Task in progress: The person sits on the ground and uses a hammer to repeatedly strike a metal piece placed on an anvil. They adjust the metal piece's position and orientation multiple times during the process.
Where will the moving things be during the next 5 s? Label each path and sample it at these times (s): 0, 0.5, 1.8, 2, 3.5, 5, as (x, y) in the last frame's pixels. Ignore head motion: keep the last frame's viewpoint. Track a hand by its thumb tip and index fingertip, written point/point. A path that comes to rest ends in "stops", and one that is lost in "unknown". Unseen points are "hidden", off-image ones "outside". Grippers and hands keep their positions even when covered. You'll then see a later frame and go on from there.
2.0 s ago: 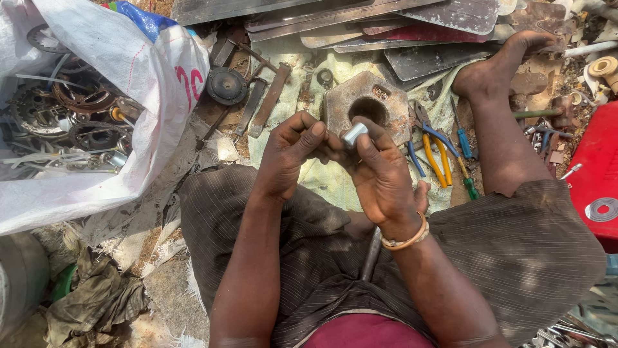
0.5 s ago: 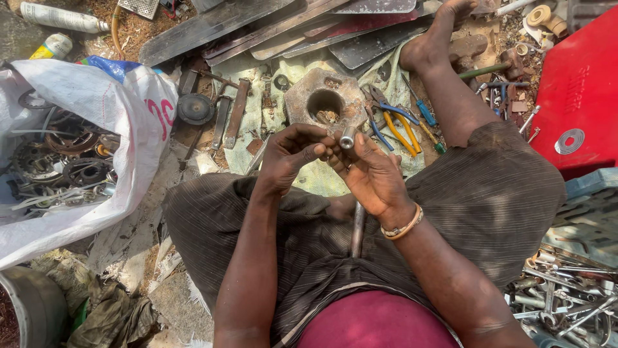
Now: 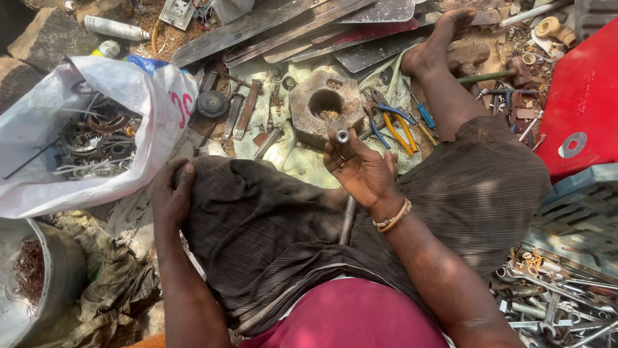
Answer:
small chrome socket: (343, 137) (352, 137) hidden hidden hidden (349, 110)
grey metal fan blade with rusty bracket: (241, 29) (241, 29) (241, 29) (241, 29) (123, 25) (184, 86)
pointed steel punch: (267, 144) (267, 144) (267, 144) (267, 144) (273, 143) (328, 91)
left hand: (182, 161)/(181, 153) (210, 234)/(223, 232) (228, 92)/(227, 86) (201, 91)/(202, 85) (189, 85)/(175, 73) (233, 129)/(230, 118)
right hand: (357, 132)/(345, 132) (363, 138)/(356, 135) outside outside (277, 152)/(278, 149) (345, 79)/(331, 80)

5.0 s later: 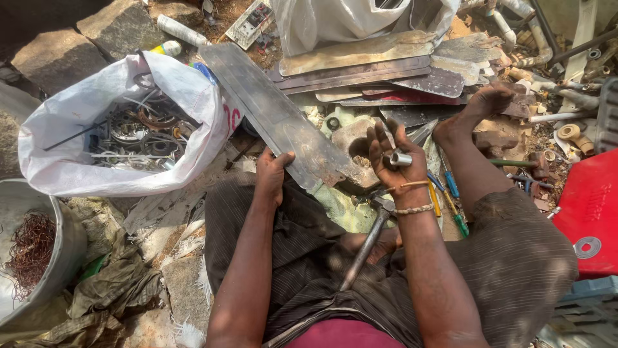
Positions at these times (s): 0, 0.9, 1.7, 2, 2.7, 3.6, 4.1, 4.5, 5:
small chrome socket: (401, 159) (345, 212) (336, 217) hidden hidden (555, 260) hidden hidden hidden
grey metal fan blade with rusty bracket: (273, 114) (292, 126) (251, 132) (247, 110) (263, 107) (291, 80) (310, 85) (306, 98) (315, 87)
pointed steel punch: (388, 140) (378, 207) (358, 206) (351, 204) (332, 202) (369, 212) (369, 212) (369, 212) (361, 208)
left hand: (291, 154)/(288, 144) (299, 161)/(301, 157) (270, 160)/(271, 152) (265, 153)/(264, 145) (273, 150)/(273, 143) (308, 135)/(306, 131) (313, 126)/(309, 117) (316, 139)/(309, 132) (332, 131)/(326, 127)
right hand: (403, 133)/(389, 131) (365, 218)/(356, 205) (342, 220)/(339, 213) (334, 214)/(337, 211) (328, 211)/(342, 201) (573, 275)/(562, 265) outside outside/(567, 344) (353, 214)/(352, 208)

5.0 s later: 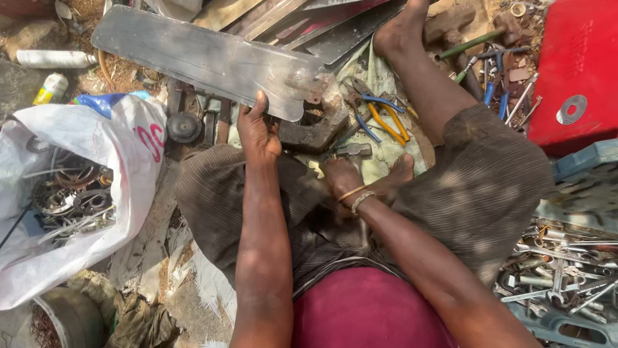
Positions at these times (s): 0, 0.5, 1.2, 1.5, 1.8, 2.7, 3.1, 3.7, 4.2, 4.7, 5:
grey metal fan blade with rusty bracket: (212, 62) (229, 65) (228, 60) (227, 55) (225, 59) (261, 62) (249, 58) (233, 48) stops
pointed steel punch: (321, 176) (317, 170) (322, 86) (272, 51) (237, 34) (197, 35) (263, 17) (298, 33) (305, 28) (309, 32) (313, 30)
metal-handled hammer: (359, 193) (359, 193) (359, 193) (359, 193) (359, 193) (359, 193) (359, 193) (359, 193) (378, 190) (402, 144) (400, 65)
left hand: (263, 100)/(257, 97) (275, 94)/(270, 91) (336, 127)/(334, 99) (296, 74)/(295, 71) (262, 52)/(259, 41) (206, 40)/(200, 23) (290, 43)/(291, 31) (326, 51)/(322, 35) (331, 49)/(328, 38) (331, 51)/(327, 44) (334, 56)/(331, 37)
right hand: (324, 175)/(321, 169) (324, 175)/(329, 171) (344, 116)/(347, 93) (317, 105)/(322, 54) (317, 119)/(311, 78) (352, 108)/(344, 79) (344, 107)/(340, 72) (359, 167)/(377, 155) (371, 196)/(385, 180) (392, 142)/(399, 116) (382, 79)/(403, 36)

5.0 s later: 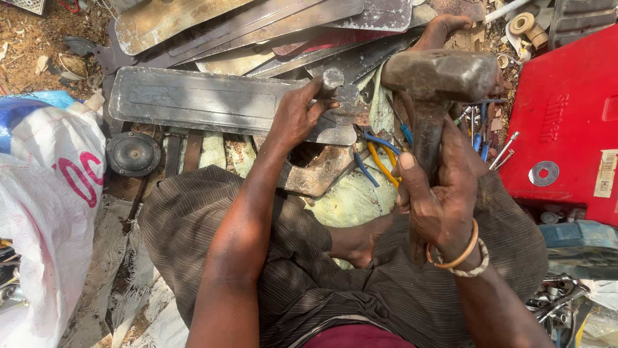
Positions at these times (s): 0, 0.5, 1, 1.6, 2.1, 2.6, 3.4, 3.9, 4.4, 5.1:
pointed steel punch: (327, 88) (323, 88) (322, 92) (323, 94) (320, 90) (307, 87) (325, 89) (322, 91) (298, 81) (224, 157)
metal-handled hammer: (427, 145) (537, 64) (580, 96) (384, 131) (506, 122) (554, 207) (405, 116) (415, 121) (574, 155) (372, 251)
left hand: (329, 101)/(327, 79) (330, 104)/(327, 82) (328, 106)/(323, 91) (330, 105)/(327, 87) (327, 104)/(325, 93) (322, 100)/(317, 89) (322, 113)/(322, 100) (324, 115)/(325, 96) (312, 94)/(307, 85) (227, 124)/(226, 134)
right hand: (404, 155)/(426, 110) (487, 106)/(554, 43) (461, 49)/(493, 4) (368, 139)/(392, 88) (396, 107)/(423, 66) (486, 51)/(444, 31) (379, 132)/(400, 88) (373, 119)/(389, 80) (483, 21)/(493, 10) (346, 228)/(346, 228)

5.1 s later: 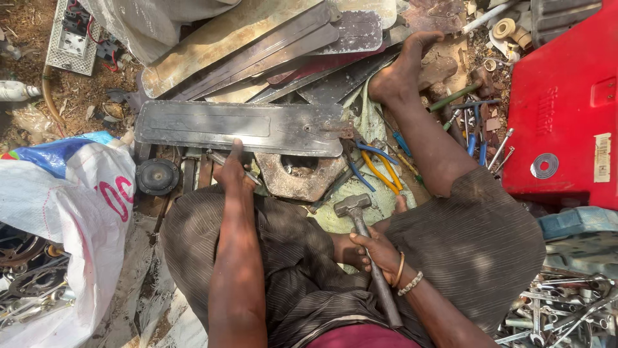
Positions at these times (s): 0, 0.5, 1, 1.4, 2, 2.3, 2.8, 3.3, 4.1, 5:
grey metal fan blade with rusty bracket: (241, 128) (222, 122) (205, 108) (204, 117) (201, 116) (204, 122) (213, 127) (192, 117) stops
pointed steel punch: (235, 168) (232, 157) (230, 154) (229, 160) (229, 157) (229, 161) (207, 168) (281, 104) (296, 105) (282, 108)
metal-handled hammer: (371, 256) (375, 253) (372, 250) (391, 167) (341, 152) (360, 191) (369, 238) (374, 246) stops
left hand: (237, 137)/(237, 147) (233, 130)/(226, 140) (231, 131)/(219, 138) (235, 133)/(216, 133) (235, 135)/(221, 140) (234, 139)/(216, 138) (209, 147)/(201, 167) (299, 102)/(295, 90) (312, 112)/(307, 100) (301, 115)/(287, 97)
right hand: (352, 234)/(353, 235) (354, 231)/(355, 228) (354, 228)/(356, 228) (372, 184)/(398, 149) (328, 164)/(338, 154) (349, 196)/(359, 174) (364, 219)/(352, 220) (366, 224)/(355, 226) stops

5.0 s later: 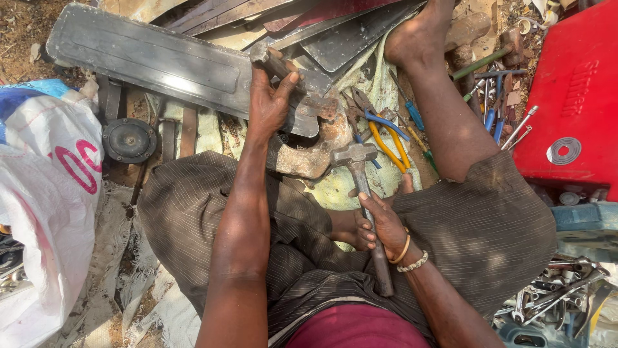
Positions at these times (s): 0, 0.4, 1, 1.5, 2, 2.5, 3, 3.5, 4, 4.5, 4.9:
grey metal fan blade with rusty bracket: (183, 70) (183, 70) (183, 70) (183, 70) (183, 70) (183, 70) (183, 70) (183, 70) (183, 70) (196, 57) (176, 54)
pointed steel punch: (276, 69) (274, 70) (282, 67) (312, 80) (318, 77) (313, 87) (314, 72) (309, 78) (249, 63) (213, 109) (218, 108)
metal-handled hammer: (370, 215) (369, 214) (369, 213) (387, 150) (419, 93) (374, 135) (372, 117) (360, 108) (363, 231) stops
left hand: (297, 76)/(282, 56) (295, 77)/(278, 58) (302, 83)/(294, 62) (312, 95)/(315, 71) (316, 90)/(320, 63) (316, 92)/(321, 78) (315, 93)/(317, 83) (310, 90)/(309, 85) (254, 55)/(255, 55) (219, 83)/(201, 87) (223, 80)/(212, 90)
right hand: (363, 195)/(350, 195) (363, 195)/(350, 196) (363, 194)/(350, 194) (373, 161)/(382, 130) (385, 87)/(409, 50) (357, 137)/(369, 98) (355, 138)/(369, 107) (344, 122)/(366, 90) (349, 212)/(346, 216) stops

